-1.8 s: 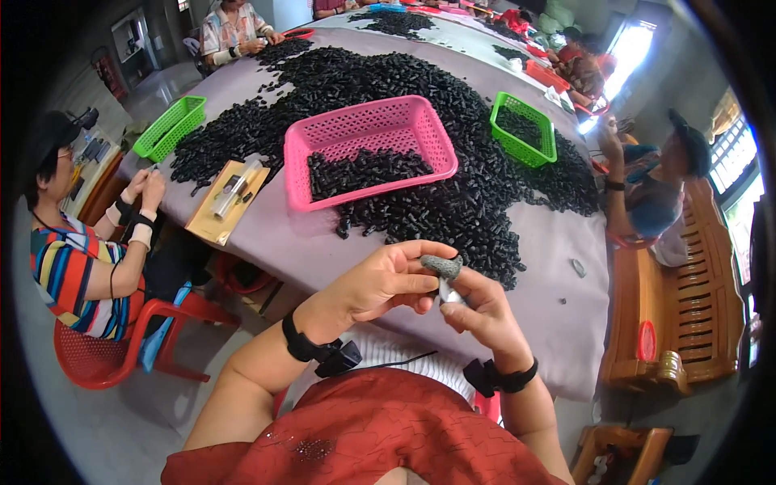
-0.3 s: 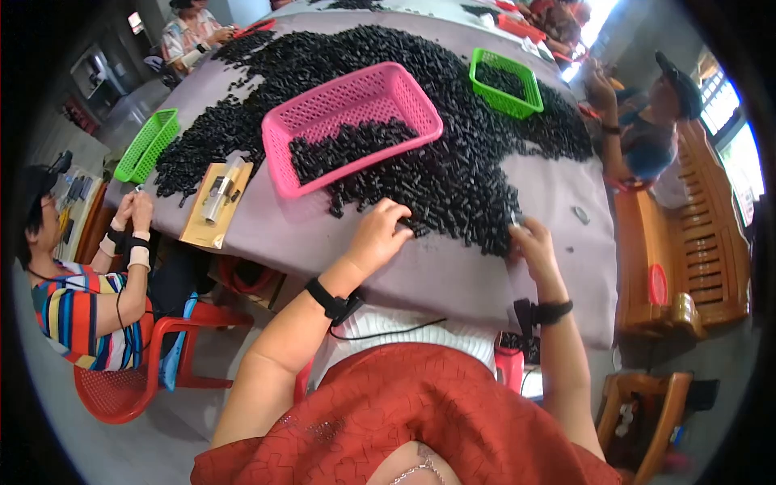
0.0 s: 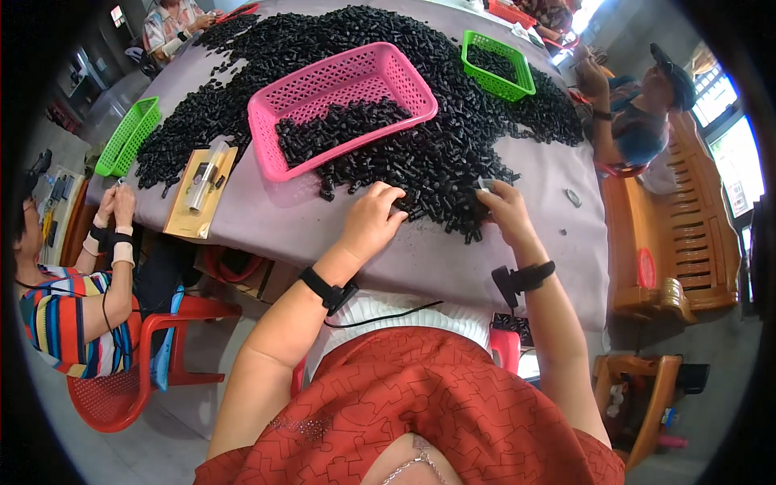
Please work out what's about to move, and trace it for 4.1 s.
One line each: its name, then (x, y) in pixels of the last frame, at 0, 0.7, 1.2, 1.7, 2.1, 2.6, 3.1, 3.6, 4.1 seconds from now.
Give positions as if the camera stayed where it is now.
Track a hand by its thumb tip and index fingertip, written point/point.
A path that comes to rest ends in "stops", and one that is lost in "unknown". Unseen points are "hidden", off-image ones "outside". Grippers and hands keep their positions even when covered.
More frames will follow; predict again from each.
small trimming knife: (483, 192) (459, 169) (458, 162) (457, 156) (457, 166) (484, 220) (434, 182) hidden hidden
bunch of black plastic parts: (443, 200) (436, 198) (447, 204) (441, 200) (435, 204) (454, 209) (427, 195) (452, 187) (454, 186)
left hand: (402, 214)/(402, 194) (403, 213)/(399, 193) (401, 211)/(397, 192) (407, 215)/(398, 186) (405, 212)/(398, 184) (433, 242)/(436, 217) (415, 210)/(415, 189) (424, 229)/(427, 207) (427, 235)/(429, 219)
right hand: (479, 192)/(477, 191) (453, 173)/(453, 162) (519, 177)/(516, 176) (454, 156)/(451, 156) (454, 167)/(448, 156) (486, 216)/(477, 211) (432, 184)/(426, 185) (501, 157)/(498, 153) (487, 160)/(485, 163)

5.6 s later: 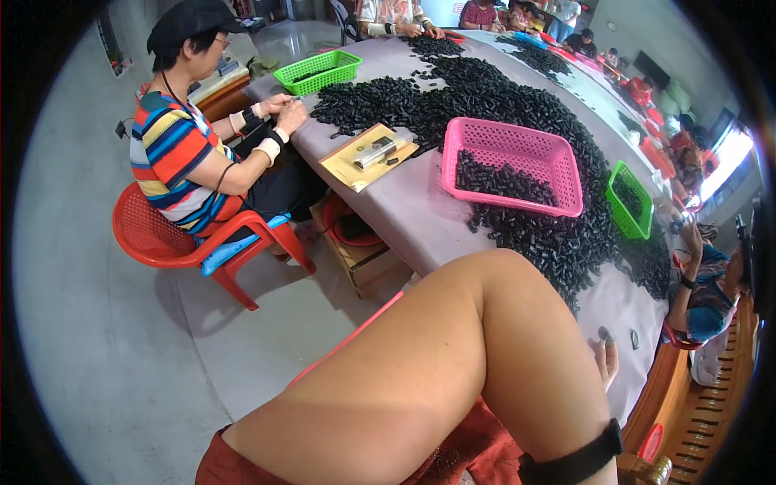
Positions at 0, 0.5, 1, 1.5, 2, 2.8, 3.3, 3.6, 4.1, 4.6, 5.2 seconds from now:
small trimming knife: hidden hidden hidden hidden (584, 336) (540, 312) (531, 304) stops
right hand: (602, 342)/(600, 333) (601, 336)/(599, 329) (599, 337)/(599, 328) (603, 342)/(603, 332) (583, 334)/(579, 328) (535, 313)/(536, 301) (527, 307)/(528, 283) (526, 308)/(528, 282) (531, 308)/(525, 288) stops

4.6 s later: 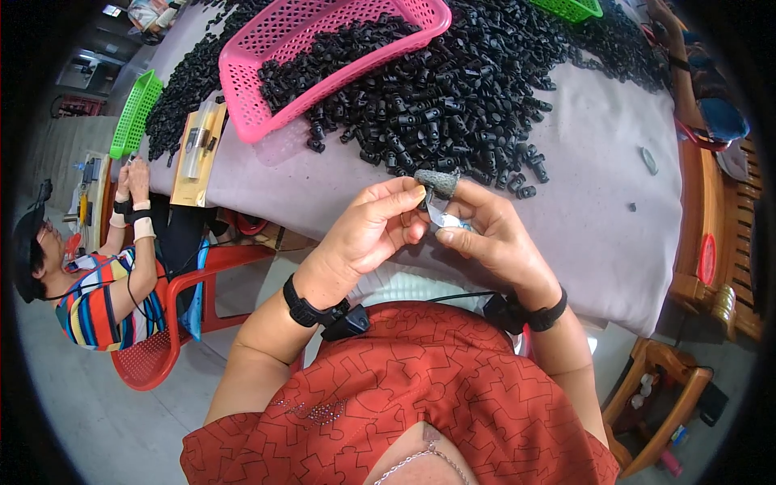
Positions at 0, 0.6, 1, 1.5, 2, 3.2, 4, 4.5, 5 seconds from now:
small trimming knife: (446, 221) (453, 212) (485, 187) (493, 185) (456, 211) stops
small black plastic part: hidden hidden hidden (401, 175) (428, 176) (431, 194) stops
left hand: (415, 188)/(425, 193) (417, 189)/(429, 191) (295, 54)/(308, 37) (397, 181)/(403, 165) (414, 177)/(426, 172) (415, 190)/(430, 187) stops
right hand: (441, 232)/(426, 189) (446, 221)/(431, 194) (480, 199)/(468, 165) (487, 189)/(476, 165) (453, 225)/(445, 171) (446, 232)/(434, 183) (445, 226)/(436, 190) stops

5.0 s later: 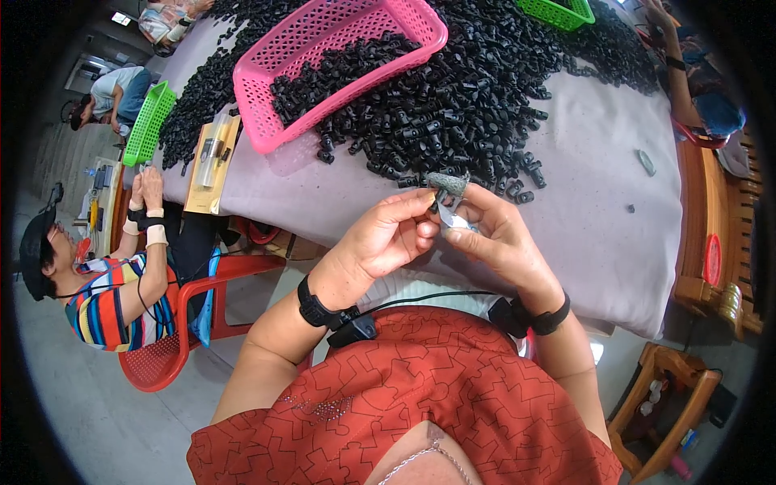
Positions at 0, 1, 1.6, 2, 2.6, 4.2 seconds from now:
small trimming knife: (455, 221) (478, 199) (469, 214) (453, 225) (452, 226) (462, 224)
small black plastic part: hidden (413, 180) (418, 184) (430, 197) (432, 205) (437, 214)
left hand: (424, 195)/(435, 200) (405, 183)/(408, 170) (408, 183)/(420, 173) (416, 189)/(430, 180) (419, 194)/(429, 187) (426, 206)/(442, 185)
right hand: (451, 228)/(438, 200) (473, 205)/(466, 199) (463, 221)/(453, 187) (447, 238)/(442, 183) (445, 239)/(438, 192) (454, 237)/(440, 203)

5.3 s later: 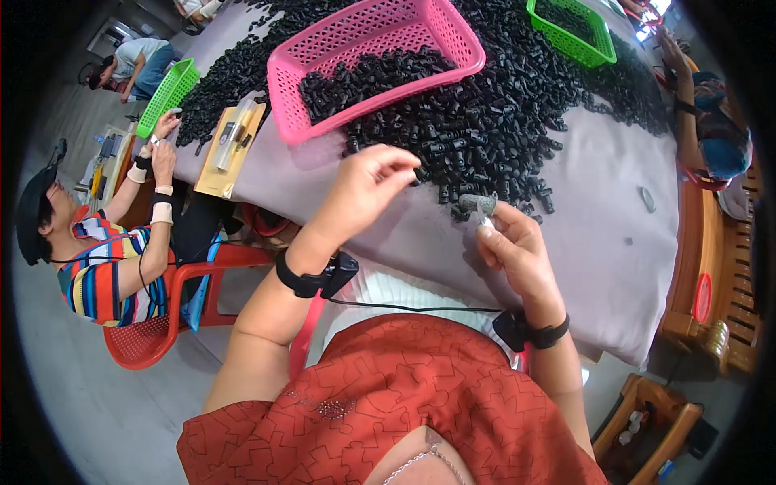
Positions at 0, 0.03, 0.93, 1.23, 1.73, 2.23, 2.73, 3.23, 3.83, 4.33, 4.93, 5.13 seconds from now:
small trimming knife: (485, 222) (484, 223) (480, 229) (473, 236) (471, 236) (467, 239) (470, 239) (469, 241) (474, 238) (491, 221) stops
small black plastic part: hidden hidden (437, 196) (451, 200) (454, 212) (451, 216) (453, 220) (451, 222) (452, 223) (453, 221) (462, 216) (462, 216)
left hand: (400, 166)/(409, 150) (405, 176)/(412, 160) (429, 192)/(438, 185) (436, 197)/(452, 191) (440, 204)/(456, 198) (440, 205)/(451, 206) (441, 210)/(453, 209) (440, 211)/(449, 209) (442, 212)/(450, 213) (444, 214)/(459, 210) (446, 209)/(456, 200) (446, 214)/(454, 206)
right hand: (481, 227)/(474, 224) (481, 228)/(474, 225) (475, 237)/(467, 217) (468, 247)/(464, 202) (465, 245)/(461, 202) (462, 250)/(457, 206) (463, 248)/(458, 208) (462, 250)/(456, 208) (466, 247)/(457, 208) (484, 228)/(476, 204) (481, 224)/(471, 204) (485, 220)/(475, 200)

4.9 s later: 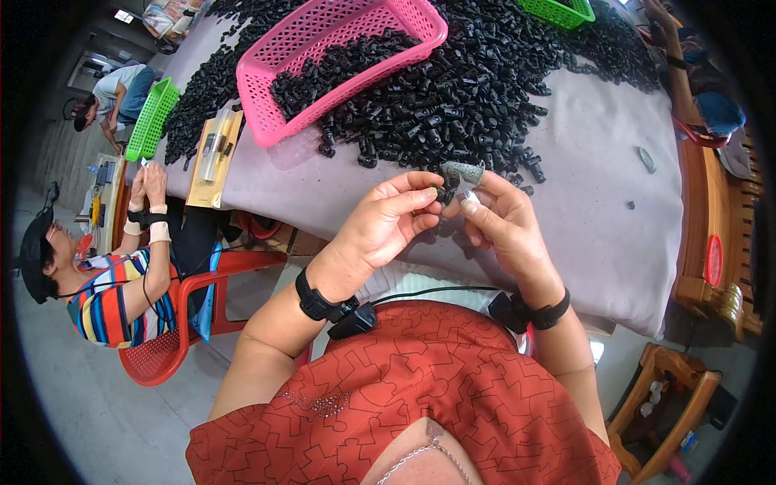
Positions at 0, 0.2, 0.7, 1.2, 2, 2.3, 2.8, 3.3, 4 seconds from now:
small trimming knife: (468, 196) (473, 192) (455, 215) stops
left hand: (427, 189)/(437, 178) (428, 194)/(436, 184) (420, 191)/(431, 186) (419, 195)/(431, 194) stops
right hand: (463, 200)/(453, 180) (468, 195)/(457, 176) (449, 225)/(444, 178) (448, 232)/(440, 195) stops

